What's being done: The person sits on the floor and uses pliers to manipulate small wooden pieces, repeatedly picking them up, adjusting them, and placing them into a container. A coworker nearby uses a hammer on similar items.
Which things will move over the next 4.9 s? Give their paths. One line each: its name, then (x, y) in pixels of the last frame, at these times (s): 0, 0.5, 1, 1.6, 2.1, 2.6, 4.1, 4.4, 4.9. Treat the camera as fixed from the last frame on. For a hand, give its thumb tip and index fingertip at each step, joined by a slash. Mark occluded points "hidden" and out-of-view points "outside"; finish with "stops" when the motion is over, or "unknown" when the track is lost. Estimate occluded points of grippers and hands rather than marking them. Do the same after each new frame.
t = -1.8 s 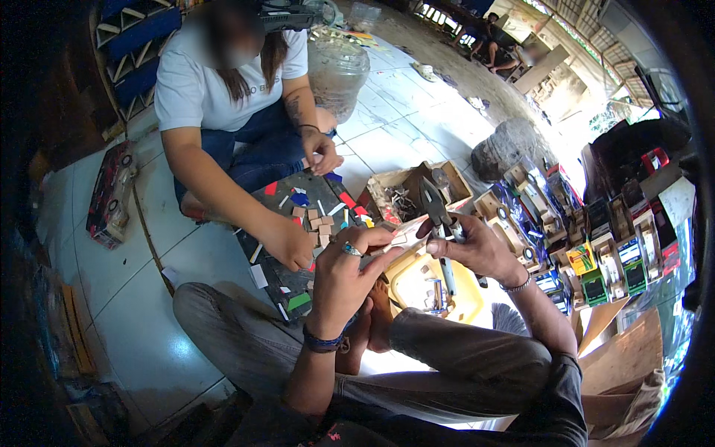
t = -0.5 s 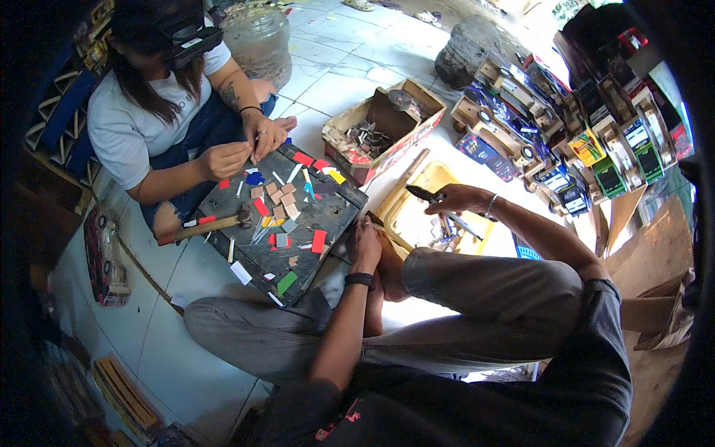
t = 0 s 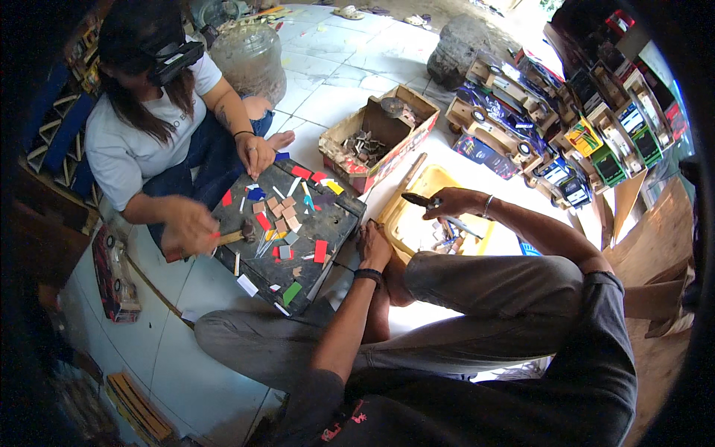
metal pliers with pale handles: (432, 205) (432, 202) (403, 171) (386, 167) (392, 173) (389, 180) (388, 184) (394, 196) (400, 196)
small flat wooden piece: hidden hidden (385, 181) (358, 184) (341, 198) (340, 205) (339, 203) (347, 209) (358, 214)
left hand: (383, 234)/(374, 220) (381, 223)/(384, 216) (377, 191)/(367, 180) (351, 206)/(347, 187) (344, 216)/(326, 193) (348, 222)/(331, 190) (345, 218)/(327, 193) (349, 223)/(335, 194) (360, 233)/(353, 200)
right hand: (424, 220)/(434, 219) (422, 213)/(432, 213) (393, 188)/(386, 183) (377, 189)/(378, 182) (402, 180)/(376, 153) (400, 185)/(372, 157) (391, 195)/(378, 170) (396, 230)/(397, 202) (407, 223)/(400, 197)

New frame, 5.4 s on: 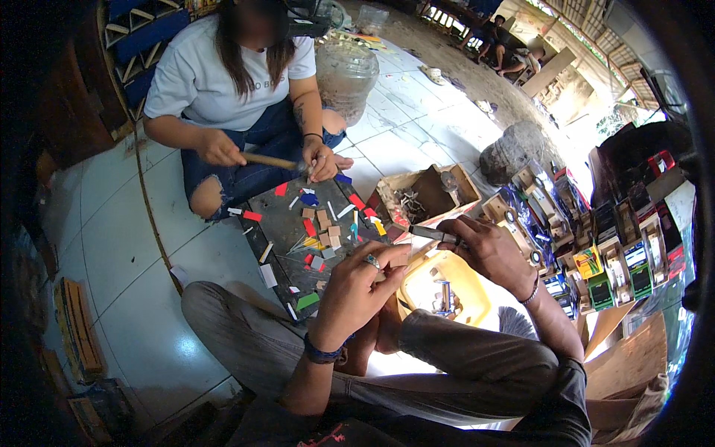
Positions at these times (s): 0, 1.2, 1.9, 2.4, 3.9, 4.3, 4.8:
metal pliers with pale handles: (444, 237) (432, 250) (446, 234) (468, 214) (442, 293) (477, 251) (461, 222)
small flat wooden piece: (400, 256) (394, 235) (400, 259) hidden hidden hidden hidden
left hand: (403, 271)/(406, 247) (395, 254)/(394, 246) (402, 265)/(396, 252) (419, 300)/(416, 273) (409, 248)/(404, 249) (437, 238)/(435, 227) (389, 232)/(391, 224)
right hand: (446, 250)/(446, 228) (429, 267)/(432, 255) (434, 251)/(429, 244) (458, 216)/(461, 224) (436, 299)/(441, 303) (472, 259)/(471, 258) (460, 231)/(454, 195)

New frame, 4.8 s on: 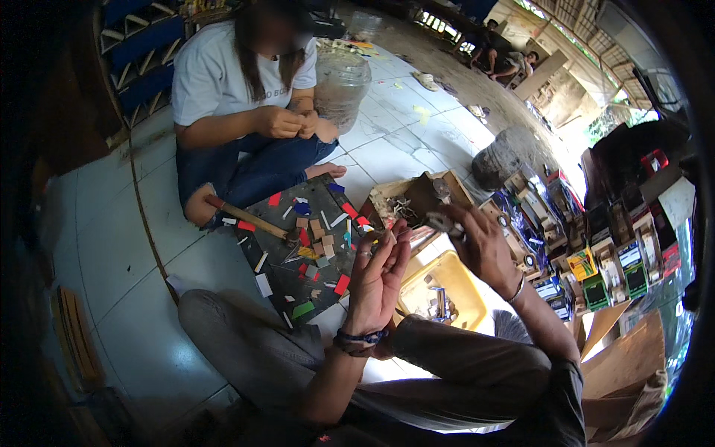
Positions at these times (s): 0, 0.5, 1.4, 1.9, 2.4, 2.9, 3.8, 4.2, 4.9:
metal pliers with pale handles: (454, 229) (438, 245) (448, 249) (449, 265) (446, 262) (448, 260) (448, 259) (441, 253) (427, 255)
small flat wooden piece: hidden (402, 245) (415, 247) (415, 260) (409, 266) (410, 268) (404, 269) (397, 262) (389, 241)
left hand: (382, 241)/(385, 232) (392, 255)/(388, 236) (412, 261)/(407, 236) (406, 271)/(408, 249) (398, 279)/(401, 260) (398, 279)/(403, 261) (401, 285)/(405, 265) (399, 272)/(400, 256) (393, 258)/(393, 252)
right hand: (453, 238)/(446, 203) (443, 253)/(433, 219) (445, 254)/(442, 231) (438, 288)/(440, 271) (439, 280)/(440, 257) (438, 277)/(441, 259) (442, 278)/(441, 257) (437, 269)/(443, 251) (426, 266)/(433, 253)

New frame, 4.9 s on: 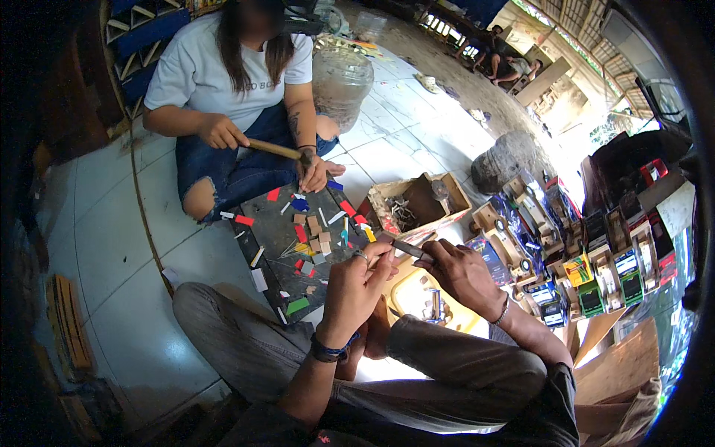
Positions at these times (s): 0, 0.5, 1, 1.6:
metal pliers with pale handles: (423, 255) (423, 259) (438, 284) (436, 254)
small flat wooden piece: (385, 240) (385, 241) (394, 269) (400, 274)
left hand: (389, 257)/(390, 251) (387, 257)/(390, 254) (399, 270)/(393, 261) (406, 281)/(396, 257)
right hand: (422, 266)/(430, 253) (417, 271)/(426, 256) (429, 296)/(432, 301) (419, 276)/(418, 267)

